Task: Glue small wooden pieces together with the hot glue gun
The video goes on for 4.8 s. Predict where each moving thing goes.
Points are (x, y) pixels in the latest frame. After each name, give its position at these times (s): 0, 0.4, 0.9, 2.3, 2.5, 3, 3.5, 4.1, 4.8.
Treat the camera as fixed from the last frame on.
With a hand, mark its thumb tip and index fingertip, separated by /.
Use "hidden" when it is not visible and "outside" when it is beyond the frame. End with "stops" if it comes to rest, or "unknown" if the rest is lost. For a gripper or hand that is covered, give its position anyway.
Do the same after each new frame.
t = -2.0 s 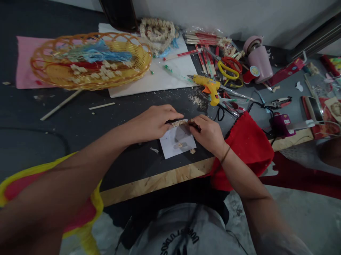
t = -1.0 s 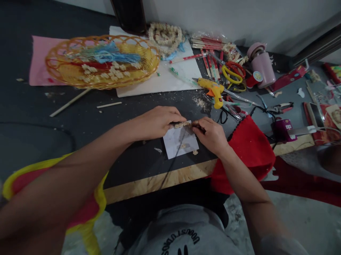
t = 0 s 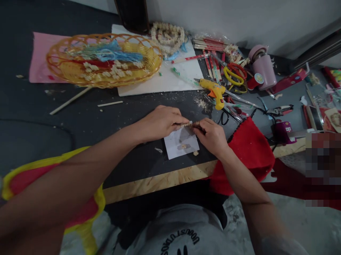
left hand: (180, 126)/(188, 124) (180, 125)/(189, 124) (180, 125)/(189, 124) (180, 125)/(189, 124) (180, 125)/(188, 125) (180, 125)/(189, 123) (182, 127)/(187, 120) (183, 127)/(186, 123) (167, 124)/(174, 122)
right hand: (195, 128)/(193, 130) (195, 128)/(193, 130) (195, 128)/(193, 130) (195, 128)/(193, 130) (195, 127)/(193, 130) (194, 130)/(192, 128) (194, 134)/(195, 132) stops

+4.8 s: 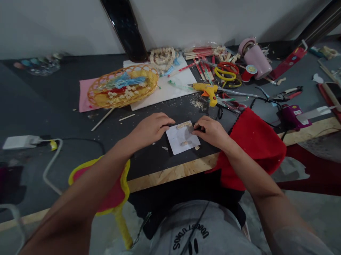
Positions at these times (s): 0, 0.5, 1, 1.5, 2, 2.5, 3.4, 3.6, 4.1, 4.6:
left hand: (168, 126)/(175, 124) (174, 134)/(180, 130) stops
right hand: (193, 132)/(195, 131) (197, 124)/(188, 122) (192, 125)/(188, 125) (190, 126)/(188, 126) (189, 128)/(186, 125) (189, 127)/(189, 128) (190, 127)/(189, 127) (190, 127)/(188, 125) (185, 145)/(183, 144) (197, 151)/(197, 150)

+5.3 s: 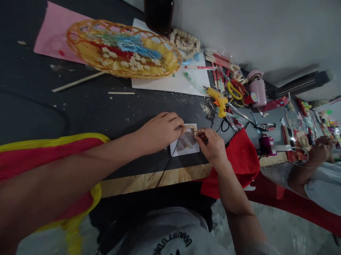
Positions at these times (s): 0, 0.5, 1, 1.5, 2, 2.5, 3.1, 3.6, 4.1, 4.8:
small wooden piece: hidden hidden hidden (138, 61) (202, 123) (195, 138) stops
right hand: (197, 136)/(197, 136) (196, 137)/(196, 135) (179, 81)/(174, 79) (144, 67)/(145, 68) (203, 125)/(202, 123) (196, 140)/(195, 143) (195, 140)/(193, 142) (202, 137)/(200, 138) (198, 133)/(196, 135) (197, 133)/(196, 135)

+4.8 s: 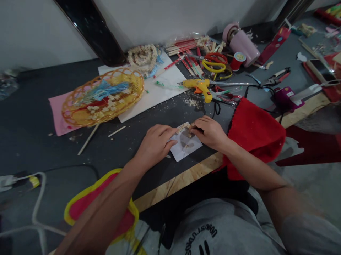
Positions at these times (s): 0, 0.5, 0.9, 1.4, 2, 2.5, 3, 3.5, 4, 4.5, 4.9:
left hand: (175, 139)/(178, 131) (174, 139)/(176, 131) (172, 140)/(176, 132) (174, 139)/(175, 132) (171, 139)/(176, 137) (170, 139)/(178, 134) (170, 138)/(176, 134) (169, 139)/(177, 135) stops
right hand: (191, 129)/(191, 132) (191, 124)/(187, 127) (182, 128)/(179, 132) (182, 128)/(180, 130) (182, 129)/(180, 131) (193, 125)/(189, 128) (191, 126)/(188, 128) (192, 129)/(190, 131) stops

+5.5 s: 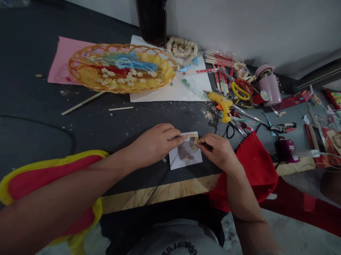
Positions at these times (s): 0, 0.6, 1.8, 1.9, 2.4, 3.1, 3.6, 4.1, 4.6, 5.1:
left hand: (174, 143)/(182, 141) (172, 142)/(183, 141) (173, 142)/(182, 141) (173, 142)/(183, 141) (173, 143)/(182, 140) (172, 142)/(183, 141) (175, 142)/(182, 141) (178, 143)/(183, 136) (173, 134)/(180, 134) (179, 138)/(187, 129)
right hand: (199, 144)/(200, 148) (199, 143)/(199, 144) (199, 143)/(200, 144) (199, 143)/(200, 145) (199, 143)/(200, 146) (199, 143)/(201, 144) (201, 139)/(199, 143) (200, 140)/(197, 142) (201, 139)/(197, 141) (204, 137)/(198, 139)

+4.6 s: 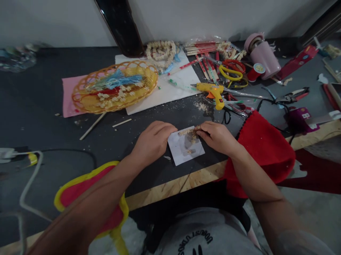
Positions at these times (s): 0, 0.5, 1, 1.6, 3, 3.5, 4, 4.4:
left hand: (169, 133)/(176, 132) (175, 135)/(181, 125) (165, 139)/(170, 130) (170, 136)/(181, 133) (181, 139)/(194, 137) (180, 134)/(190, 134) stops
right hand: (198, 132)/(195, 134) (201, 128)/(197, 132) (210, 127)/(199, 123) (209, 158)/(204, 156) (210, 147)/(205, 146) (196, 138)/(197, 140) stops

